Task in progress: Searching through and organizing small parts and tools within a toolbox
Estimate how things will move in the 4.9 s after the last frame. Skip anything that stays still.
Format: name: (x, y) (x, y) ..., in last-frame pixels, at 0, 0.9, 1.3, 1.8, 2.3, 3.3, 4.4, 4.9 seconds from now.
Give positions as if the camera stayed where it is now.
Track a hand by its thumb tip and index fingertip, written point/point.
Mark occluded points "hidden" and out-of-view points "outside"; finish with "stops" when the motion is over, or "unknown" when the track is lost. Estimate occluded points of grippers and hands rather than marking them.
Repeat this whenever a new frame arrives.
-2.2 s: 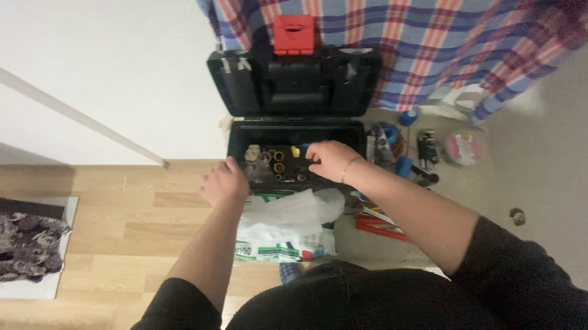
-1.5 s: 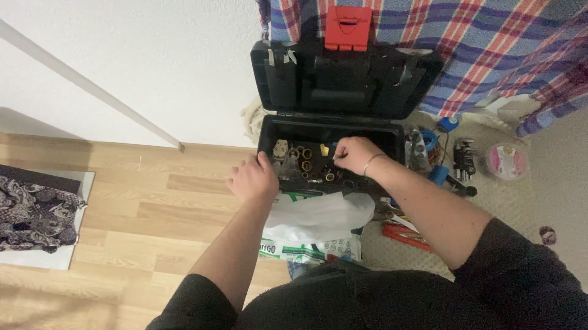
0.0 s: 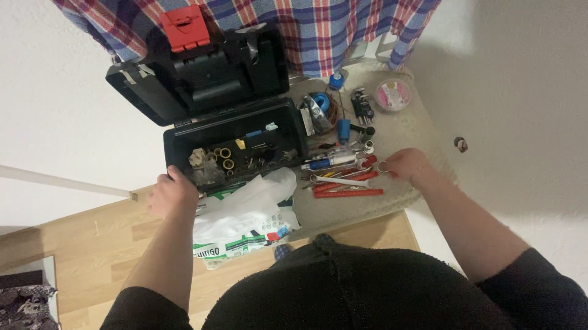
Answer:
brass pipe fitting: (225, 153) (225, 153) (230, 157) (230, 151) (325, 116) (381, 150) hidden hidden
left hand: (171, 167)/(171, 183) (182, 172)/(180, 184) (187, 174)/(186, 184) (185, 174)/(186, 183) (182, 172)/(180, 183) (173, 166)/(170, 181) (179, 173)/(180, 188) (183, 176)/(183, 186)
right hand: (382, 167)/(388, 169) (246, 155)/(238, 147) (238, 155)/(229, 153) (235, 159)/(230, 148) (325, 132)/(324, 111) (380, 156)/(382, 149) (264, 130)/(262, 122) (234, 176)/(231, 165)

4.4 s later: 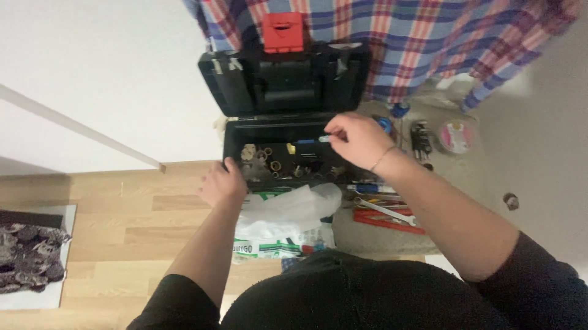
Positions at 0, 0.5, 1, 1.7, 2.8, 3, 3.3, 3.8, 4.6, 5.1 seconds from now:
brass pipe fitting: (275, 166) (272, 165) (272, 160) (386, 136) (429, 170) stops
short steel threaded fitting: hidden hidden hidden hidden hidden hidden (265, 151) (265, 151) (265, 153) (311, 139)
right hand: (330, 138)/(329, 129) (278, 174)/(277, 161) (276, 169)/(274, 152) (383, 145)/(389, 128) (424, 178)/(430, 166) (430, 173)/(432, 162) (423, 140)/(423, 130) (275, 160)/(268, 147) (269, 159)/(265, 148) (308, 148)/(308, 133)

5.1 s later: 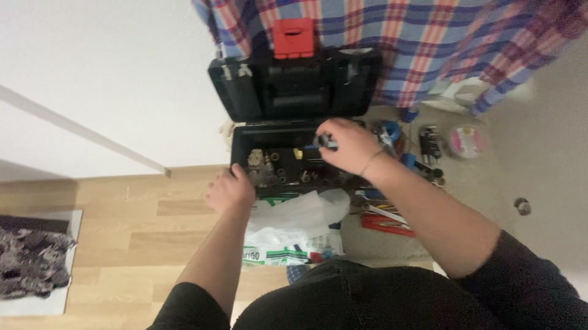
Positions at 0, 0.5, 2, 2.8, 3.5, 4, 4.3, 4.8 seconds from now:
short steel threaded fitting: (324, 141) (477, 150) (448, 167) stops
beige ceramic block: (256, 158) (256, 158) (256, 158) (258, 153) (347, 125) (428, 123) (419, 128) (417, 129)
right hand: (321, 151)/(320, 135) (464, 159)/(468, 141) (309, 153)/(309, 147) (262, 165)/(261, 153) (349, 138)/(354, 115) (426, 135)/(428, 117) (418, 136)/(417, 118) (418, 138)/(418, 116)

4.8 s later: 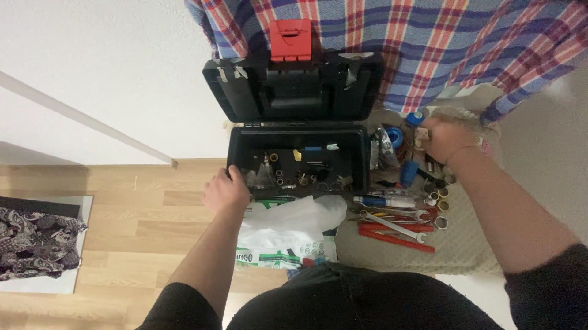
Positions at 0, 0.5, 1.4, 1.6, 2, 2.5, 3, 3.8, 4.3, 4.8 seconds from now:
clear plastic bag of small parts: (263, 177) (270, 174) (278, 168) (287, 162) (349, 141) (408, 168) (392, 178) (396, 182) stops
slim silvery packet: hidden hidden hidden hidden hidden hidden (264, 174) (264, 174) (268, 170) (277, 167)
right hand: (422, 148)/(424, 124) (273, 178)/(277, 162) (287, 156)/(289, 159) (302, 150)/(301, 153) (373, 136)/(372, 137) (434, 165)/(431, 170) (402, 170)/(405, 177) (312, 159)/(312, 151) (272, 171)/(269, 165) (284, 162)/(287, 158)

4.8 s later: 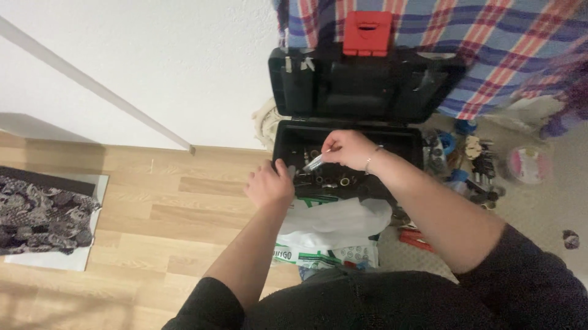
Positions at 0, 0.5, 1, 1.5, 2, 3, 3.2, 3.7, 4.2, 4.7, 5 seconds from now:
slim silvery packet: (316, 162) (405, 153) (460, 165) (433, 172) (435, 174) (441, 177) stops
chrome pipe fitting: hidden hidden hidden hidden hidden (303, 168) (323, 158) (451, 156) (489, 235) (487, 242) (491, 249)
left hand: (280, 161)/(273, 169) (279, 160)/(269, 168) (277, 157)/(266, 164) (277, 158)/(266, 164) (276, 156)/(268, 167) (277, 162)/(272, 170) (278, 162)/(273, 170) (275, 157)/(265, 167) (274, 151)/(262, 162) (275, 149)/(262, 162) (274, 146)/(261, 158)
right hand: (322, 158)/(325, 154) (424, 152)/(422, 147) (472, 169)/(476, 167) (445, 173)/(449, 169) (431, 148)/(429, 141) (304, 175)/(304, 161) (322, 168)/(322, 154) (425, 163)/(433, 143) (472, 242)/(480, 227) (473, 245)/(477, 232) (490, 235)/(490, 222)

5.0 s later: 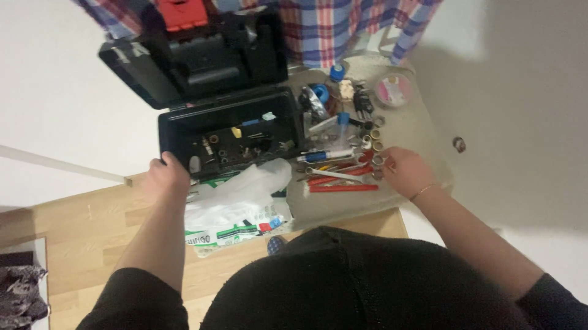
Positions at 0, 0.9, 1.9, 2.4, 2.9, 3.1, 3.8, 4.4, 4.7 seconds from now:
black handle with metal screw: hidden hidden hidden (235, 145) (252, 134) (255, 121) (292, 96) (378, 107) (398, 128)
left hand: (166, 152)/(163, 168) (180, 165)/(181, 178) (181, 166)/(182, 175) (177, 166)/(179, 175) (176, 166)/(176, 175) (176, 166)/(178, 176) (178, 165)/(177, 175) stops
right hand: (383, 170)/(382, 159) (229, 157)/(222, 152) (238, 154)/(232, 154) (245, 149)/(241, 146) (260, 139)/(257, 129) (264, 122)/(263, 117) (305, 91)/(297, 91) (389, 101)/(380, 101) (409, 132)/(403, 129)

